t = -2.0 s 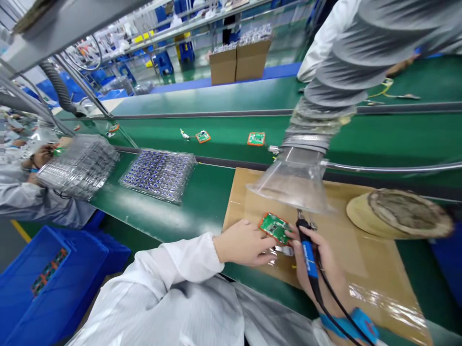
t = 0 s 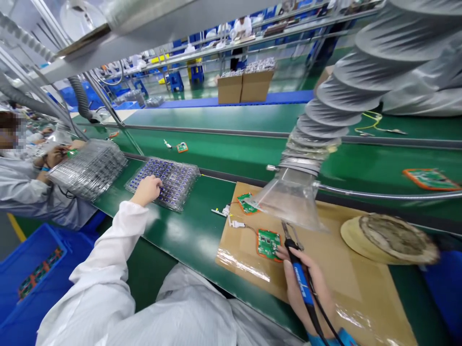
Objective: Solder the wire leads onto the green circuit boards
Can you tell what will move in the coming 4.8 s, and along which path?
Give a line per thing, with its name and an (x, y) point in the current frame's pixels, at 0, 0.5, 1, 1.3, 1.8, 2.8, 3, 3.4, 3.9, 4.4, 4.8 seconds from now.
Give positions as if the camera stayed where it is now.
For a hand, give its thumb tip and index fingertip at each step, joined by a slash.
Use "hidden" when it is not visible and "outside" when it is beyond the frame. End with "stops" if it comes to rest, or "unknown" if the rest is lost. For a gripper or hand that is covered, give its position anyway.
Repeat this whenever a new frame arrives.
blue-handled soldering iron: (300, 276) (297, 279) (293, 283) (290, 286) (292, 289) (314, 288) (325, 288) (318, 292) (309, 292) (313, 293) (309, 291)
small dark blue component: hidden hidden hidden hidden hidden (243, 233) (248, 223) (250, 225) stops
left hand: (157, 186)/(161, 186) (159, 190)/(161, 191) (263, 264)/(259, 262) (262, 265)/(257, 268) (263, 266)/(254, 270) (251, 234)/(248, 239) (252, 229)/(249, 233) stops

